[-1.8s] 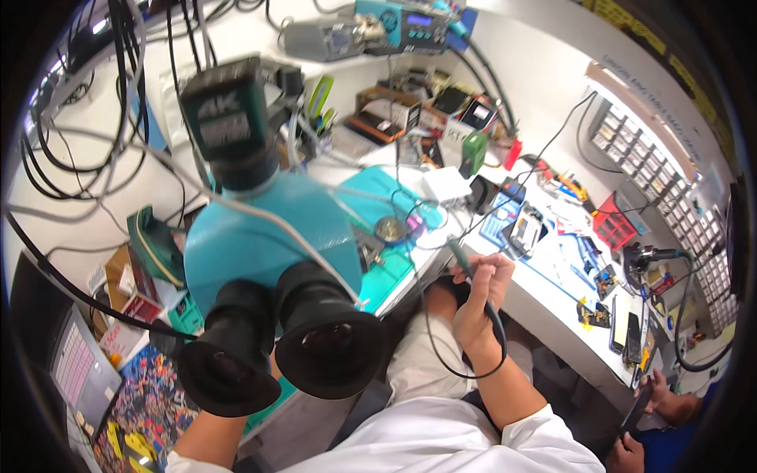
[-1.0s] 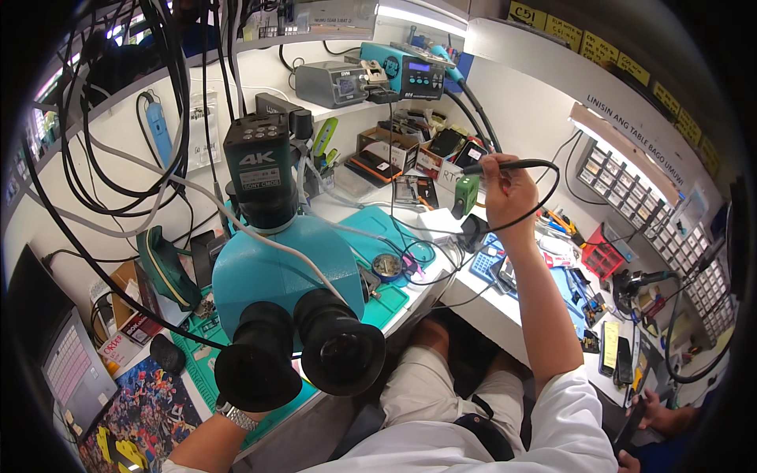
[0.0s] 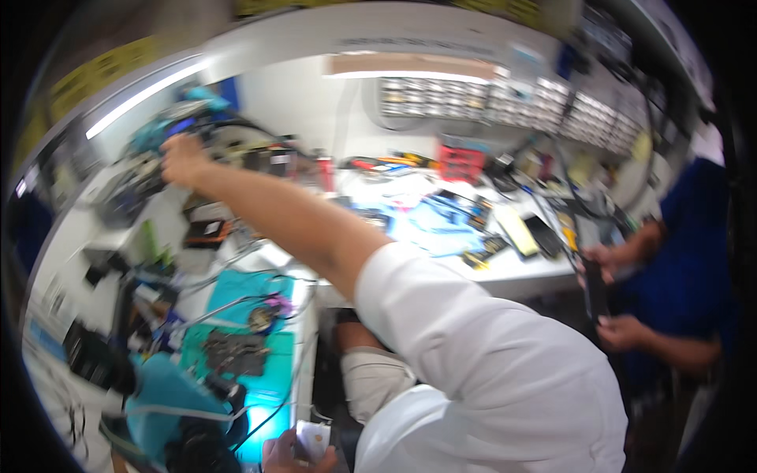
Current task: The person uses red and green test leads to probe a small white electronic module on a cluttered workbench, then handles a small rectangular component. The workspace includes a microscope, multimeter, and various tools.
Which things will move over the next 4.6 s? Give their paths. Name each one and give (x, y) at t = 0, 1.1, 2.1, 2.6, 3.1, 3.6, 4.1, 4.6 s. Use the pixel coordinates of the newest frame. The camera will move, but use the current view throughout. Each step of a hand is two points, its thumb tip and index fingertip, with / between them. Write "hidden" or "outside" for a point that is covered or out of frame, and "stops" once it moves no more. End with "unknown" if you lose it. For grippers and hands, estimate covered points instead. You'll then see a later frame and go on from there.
small white rectangular battery module: (312, 440) (512, 292) (576, 246) (597, 257) (611, 252) (605, 256) (608, 253) (601, 247)
left hand: (328, 451)/(296, 436) (477, 332)/(452, 299) (541, 294)/(524, 266) (558, 306)/(548, 278) (575, 304)/(566, 282) (569, 304)/(560, 282) (572, 303)/(562, 279) (575, 301)/(566, 276)
right hand: (170, 165)/(169, 156) (535, 306)/(537, 300) (581, 294)/(587, 284) (631, 267)/(630, 271) (659, 206)/(668, 204) (662, 193)/(666, 194) (660, 185)/(672, 176) (660, 201)/(663, 207)

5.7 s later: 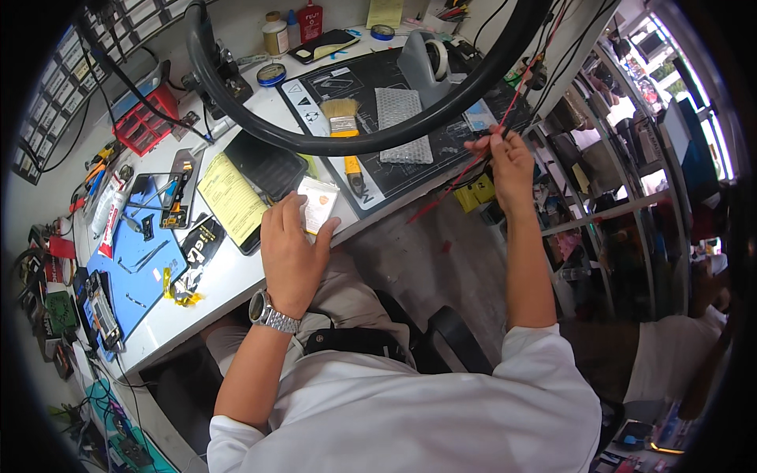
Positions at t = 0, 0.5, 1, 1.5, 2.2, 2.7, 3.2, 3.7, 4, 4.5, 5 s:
small white rectangular battery module: (315, 205) (337, 212) stops
red test lead probe: (440, 197) (415, 247) (379, 243) (325, 199) (322, 170) (316, 164) hidden hidden hidden hidden (314, 177)
green test lead probe: hidden hidden (378, 266) (399, 202) (408, 189) (403, 196) (402, 201) (396, 198) (394, 199) (391, 199) (592, 18)
left hand: (330, 223)/(300, 200) (358, 246)/(342, 229) (381, 264)/(380, 264) (330, 221)/(310, 227) (324, 177)/(321, 189) (328, 167)/(324, 180) stops
right hand: (492, 134)/(489, 126) (434, 220)/(429, 215) (384, 259)/(381, 240) (369, 208)/(365, 200) (374, 190)/(381, 185) (367, 196)/(376, 191) (368, 200)/(375, 194) (364, 201)/(371, 195) (363, 200)/(370, 194) (362, 200)/(370, 193) (564, 13)/(552, 5)

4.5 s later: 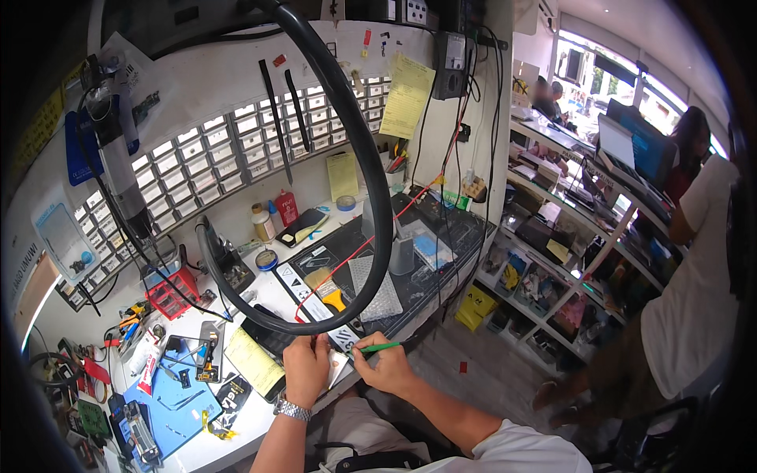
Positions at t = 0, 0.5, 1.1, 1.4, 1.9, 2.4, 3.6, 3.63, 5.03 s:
red test lead probe: hidden (314, 341) (316, 338) (316, 338) (312, 325) (311, 329) hidden hidden (321, 342)
green test lead probe: (377, 348) (486, 122) (474, 143) (468, 154) (456, 174) (385, 333) (380, 343) (379, 343) (389, 327)
right hand: (355, 353)/(360, 346) (462, 135)/(453, 133) (458, 78)/(465, 86) (461, 86)/(458, 83) (466, 154)/(438, 162) (358, 339)/(366, 337) (353, 348)/(361, 345) (353, 346)/(361, 343) (360, 334)/(366, 330)

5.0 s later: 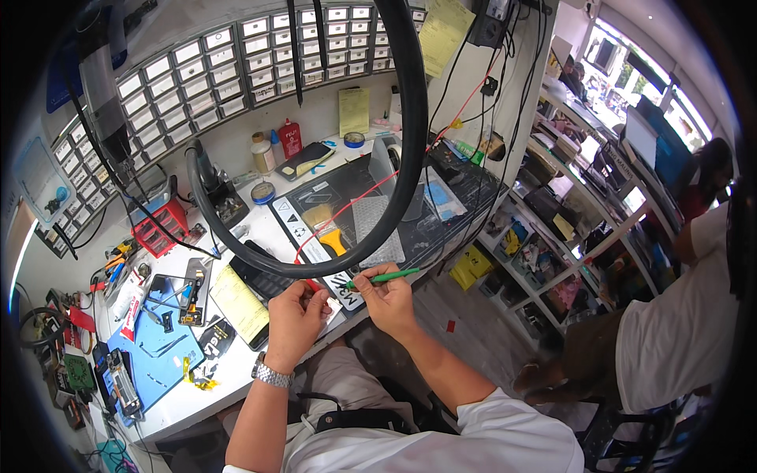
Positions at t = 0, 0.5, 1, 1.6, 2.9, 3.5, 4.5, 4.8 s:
red test lead probe: (313, 286) (310, 289) (315, 285) (312, 282) (299, 273) (309, 280) (304, 283) (304, 273)
green test lead probe: (388, 277) (514, 134) (502, 35) (505, 40) (381, 274) (382, 275) (374, 273) (377, 270)
left hand: (324, 294)/(324, 297) (322, 299)/(319, 300) (329, 296)/(323, 297) (325, 294)/(318, 297) (319, 279)/(312, 281) stops
right hand: (357, 281)/(363, 277) (488, 119)/(487, 107) (497, 40)/(493, 29) (493, 37)/(493, 28) (353, 280)/(363, 280) (353, 284)/(361, 281) (345, 278)/(356, 278) (347, 275)/(359, 275)

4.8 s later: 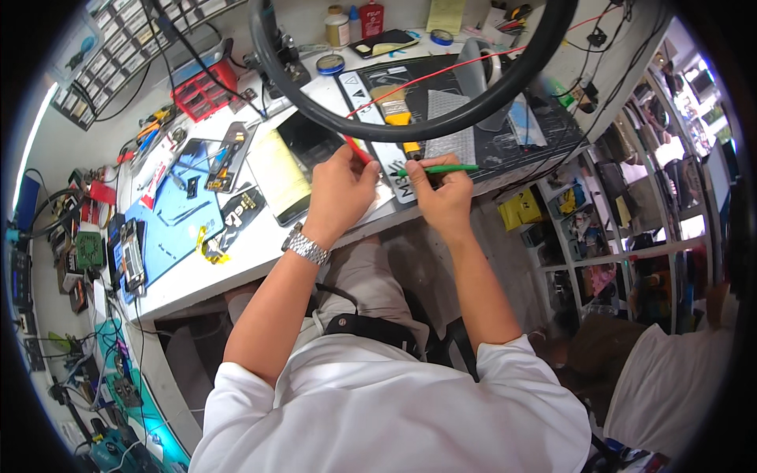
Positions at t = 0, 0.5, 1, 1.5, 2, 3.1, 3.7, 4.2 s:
red test lead probe: (360, 151) (360, 152) (372, 158) (371, 163) (373, 165) (366, 163) stops
green test lead probe: (442, 169) (434, 170) (436, 170) (436, 173) (409, 162) (388, 159) stops
left hand: (373, 165)/(364, 165) (377, 165)/(368, 167) (389, 173)/(376, 174) stops
right hand: (408, 165)/(420, 170) (401, 165)/(417, 169) (401, 165)/(416, 170) (400, 168)/(414, 173) (388, 166)/(399, 162) (622, 24)/(621, 19) outside outside

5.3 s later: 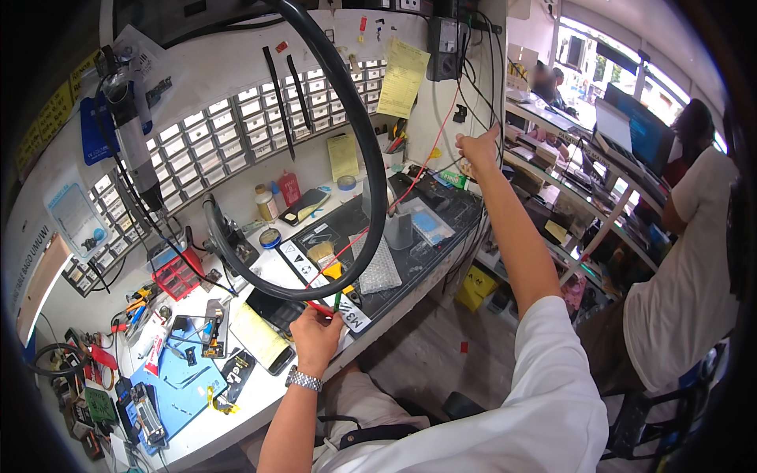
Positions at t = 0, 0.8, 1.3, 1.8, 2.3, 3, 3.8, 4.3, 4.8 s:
red test lead probe: (321, 310) (321, 310) (322, 309) (324, 303) (345, 291) (375, 276) (368, 282) (331, 293) (335, 291)
green test lead probe: (337, 302) (336, 302) (338, 302) (344, 297) (356, 288) (390, 275) (386, 281) stops
left hand: (338, 314)/(330, 315) (338, 314)/(329, 316) (338, 314)/(329, 317) (341, 314)/(331, 314) (346, 323)/(335, 307) (331, 332)/(328, 322) (356, 308)/(358, 294) (339, 298)/(337, 298) (343, 296)/(339, 298)
right hand: (457, 137)/(489, 126) (452, 164)/(441, 162) (503, 160)/(490, 152) (371, 298)/(373, 285) (345, 302)/(349, 292) (369, 277)/(378, 274) (365, 291)/(368, 286) (372, 288)/(378, 287) (369, 290)/(376, 288)

